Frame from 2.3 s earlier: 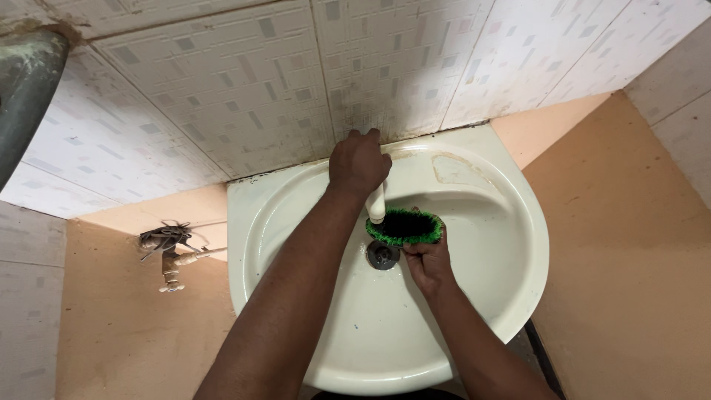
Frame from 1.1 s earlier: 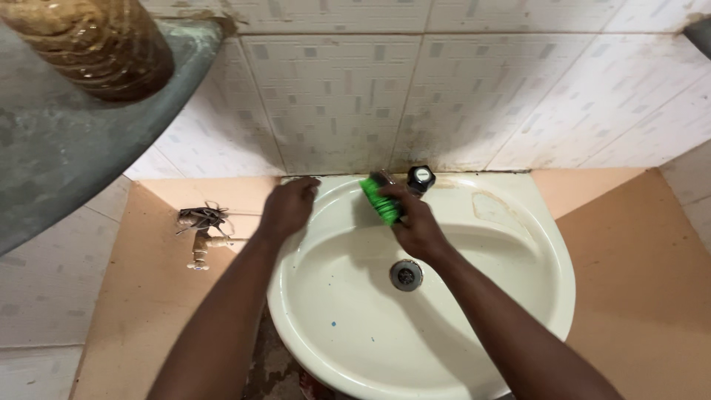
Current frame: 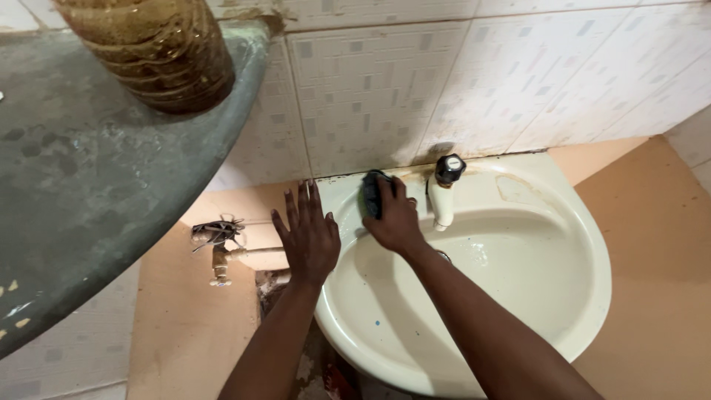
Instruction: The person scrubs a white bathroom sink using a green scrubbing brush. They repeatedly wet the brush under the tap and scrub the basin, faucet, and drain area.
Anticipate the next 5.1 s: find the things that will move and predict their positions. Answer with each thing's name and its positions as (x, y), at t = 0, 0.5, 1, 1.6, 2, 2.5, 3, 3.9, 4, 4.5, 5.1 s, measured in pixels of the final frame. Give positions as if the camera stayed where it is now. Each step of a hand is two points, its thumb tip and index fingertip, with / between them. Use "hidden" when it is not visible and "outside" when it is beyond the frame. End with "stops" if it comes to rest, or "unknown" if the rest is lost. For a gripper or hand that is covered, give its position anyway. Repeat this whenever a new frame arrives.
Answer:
green and black scrubbing brush: (377, 194) (345, 189) (338, 188) (400, 185) (376, 199) (376, 202) (406, 187) (404, 190) (398, 195) (410, 193) (382, 203)
left hand: (328, 218)/(309, 183) (315, 225)/(296, 184) (318, 225)/(302, 184) (320, 218)/(308, 185) (320, 218)/(311, 186) (324, 218)/(315, 188) (323, 217)/(316, 187) (324, 218)/(316, 190) (325, 218)/(318, 189) (342, 225)/(336, 197) (341, 225)/(335, 196)
right hand: (365, 220)/(379, 175) (355, 225)/(333, 188) (340, 213)/(327, 183) (379, 209)/(396, 172) (366, 222)/(381, 184) (365, 227)/(378, 187) (393, 213)/(408, 175) (388, 215)/(405, 178) (392, 222)/(404, 184) (392, 219)/(411, 182) (380, 227)/(385, 192)

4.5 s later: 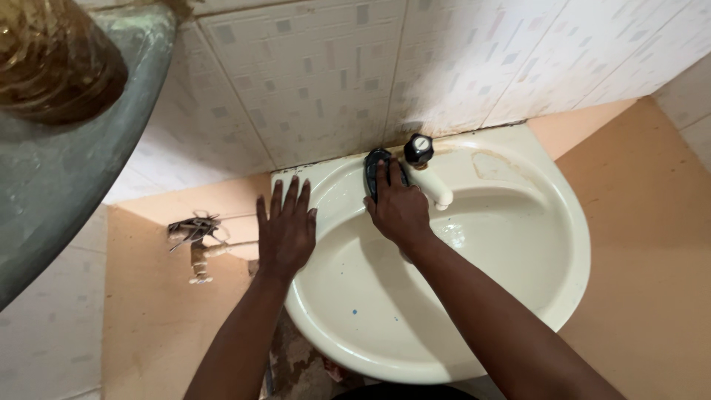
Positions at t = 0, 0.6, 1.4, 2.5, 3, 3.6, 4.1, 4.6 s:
green and black scrubbing brush: (382, 173) (354, 186) (368, 175) (380, 172) (343, 179) (373, 172) (338, 175) (322, 182)
left hand: (313, 212)/(305, 182) (312, 211)/(304, 181) (313, 210)/(306, 180) (309, 209)/(299, 181) (309, 207)/(298, 178) (310, 207)/(296, 178) (310, 207)/(291, 171) (309, 209)/(293, 171)
right hand: (366, 201)/(383, 161) (354, 211)/(356, 173) (351, 198)/(371, 164) (368, 198)/(385, 161) (332, 206)/(337, 170) (366, 200)/(373, 163) (344, 203)/(334, 167) (321, 209)/(318, 174)

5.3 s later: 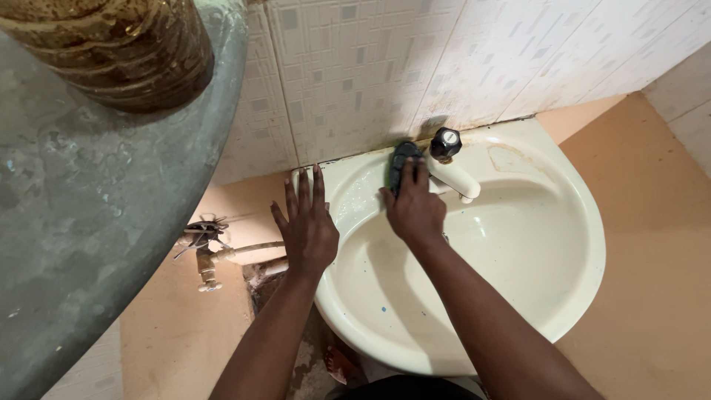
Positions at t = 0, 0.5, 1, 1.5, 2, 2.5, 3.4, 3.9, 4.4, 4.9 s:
green and black scrubbing brush: (405, 167) (402, 169) (383, 177) (359, 208) (388, 174) (383, 176) (400, 172) (409, 170) (407, 174) (342, 234)
left hand: (325, 208)/(314, 168) (324, 209)/(315, 171) (320, 215)/(316, 169) (322, 208)/(312, 171) (322, 214)/(315, 178) (322, 216)/(325, 182) (317, 217)/(317, 186) (317, 214)/(316, 188) (317, 213)/(317, 187) (290, 199)/(269, 187)
right hand: (383, 193)/(412, 158) (388, 197)/(402, 161) (376, 210)/(381, 173) (365, 237)/(357, 197) (388, 206)/(385, 166) (385, 203)/(378, 165) (388, 202)/(396, 163) (398, 201)/(405, 161) (399, 201)/(404, 163) (345, 273)/(340, 231)

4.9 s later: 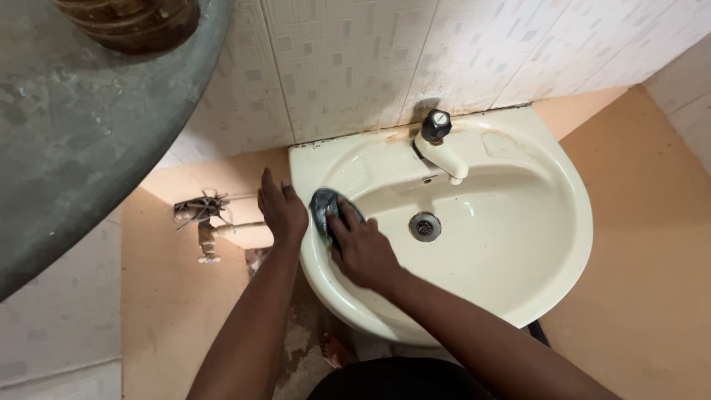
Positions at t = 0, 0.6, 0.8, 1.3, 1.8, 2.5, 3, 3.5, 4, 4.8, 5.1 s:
green and black scrubbing brush: (332, 214) (334, 201) (329, 176) (307, 209) (320, 274) (319, 255) (358, 305) (326, 251) (380, 271) (375, 287) (426, 253)
left hand: (286, 181)/(267, 168) (291, 209)/(275, 190) (287, 231)/(272, 208) (293, 265)/(278, 228) (277, 310)/(255, 273) (290, 306)/(274, 268) (294, 303)/(280, 272) (301, 287)/(288, 258) (296, 287)/(289, 257) (298, 289)/(292, 259) (292, 276)/(277, 251)
right hand: (332, 252)/(331, 212) (342, 235)/(332, 196) (331, 204)/(331, 162) (323, 236)/(297, 211) (355, 299)/(322, 279) (349, 277)/(315, 252) (395, 325)/(352, 299) (337, 283)/(333, 235) (391, 292)/(384, 258) (391, 303)/(370, 269) (433, 273)/(427, 238)

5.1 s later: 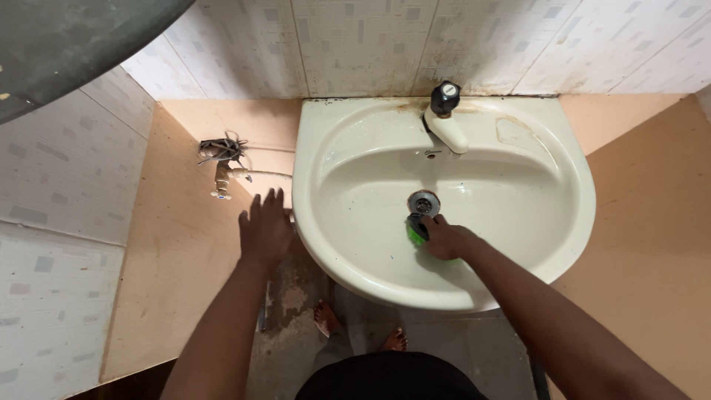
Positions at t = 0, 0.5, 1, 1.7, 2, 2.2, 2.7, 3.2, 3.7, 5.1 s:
green and black scrubbing brush: (419, 230) (345, 235) (397, 268) (431, 242) (464, 226) (474, 225) (439, 218) (403, 266) (443, 251) (465, 260)
left hand: (285, 217)/(277, 192) (317, 197)/(310, 169) (319, 200)/(312, 172) (318, 199)/(313, 170) (326, 204)/(340, 172) (326, 202)/(347, 174) (322, 203)/(345, 178) (325, 204)/(343, 175) (321, 206)/(337, 171) (319, 200)/(335, 169)
right hand: (420, 249)/(424, 217) (335, 243)/(354, 220) (390, 273)/(397, 245) (435, 255)/(433, 225) (472, 222)/(466, 214) (485, 219)/(476, 211) (443, 237)/(444, 212) (419, 280)/(397, 252) (444, 274)/(442, 244) (456, 262)/(468, 247)

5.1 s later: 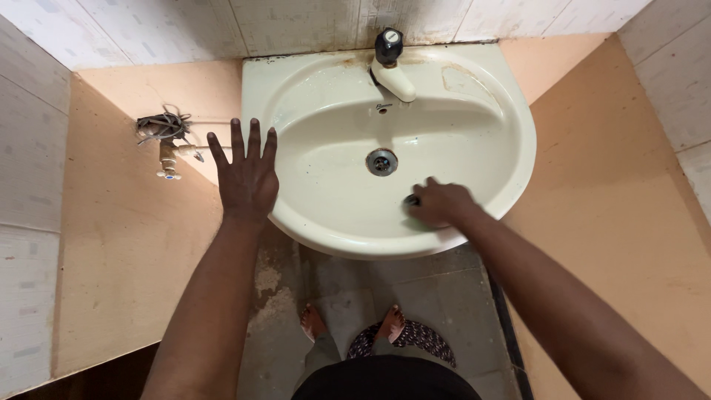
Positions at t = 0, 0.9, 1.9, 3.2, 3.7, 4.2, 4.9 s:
green and black scrubbing brush: (416, 207) (409, 209) (331, 211) (334, 208) (305, 200) (363, 222) (402, 220)
left hand: (259, 164)/(271, 129) (260, 166)/(270, 130) (264, 166)/(280, 134) (264, 169)/(279, 134) (263, 170)/(285, 142) stops
right hand: (407, 209)/(418, 194) (403, 215)/(409, 192) (332, 237)/(340, 214) (331, 223)/(341, 200) (305, 220)/(319, 200) (343, 218)/(362, 209) (383, 220)/(402, 213)

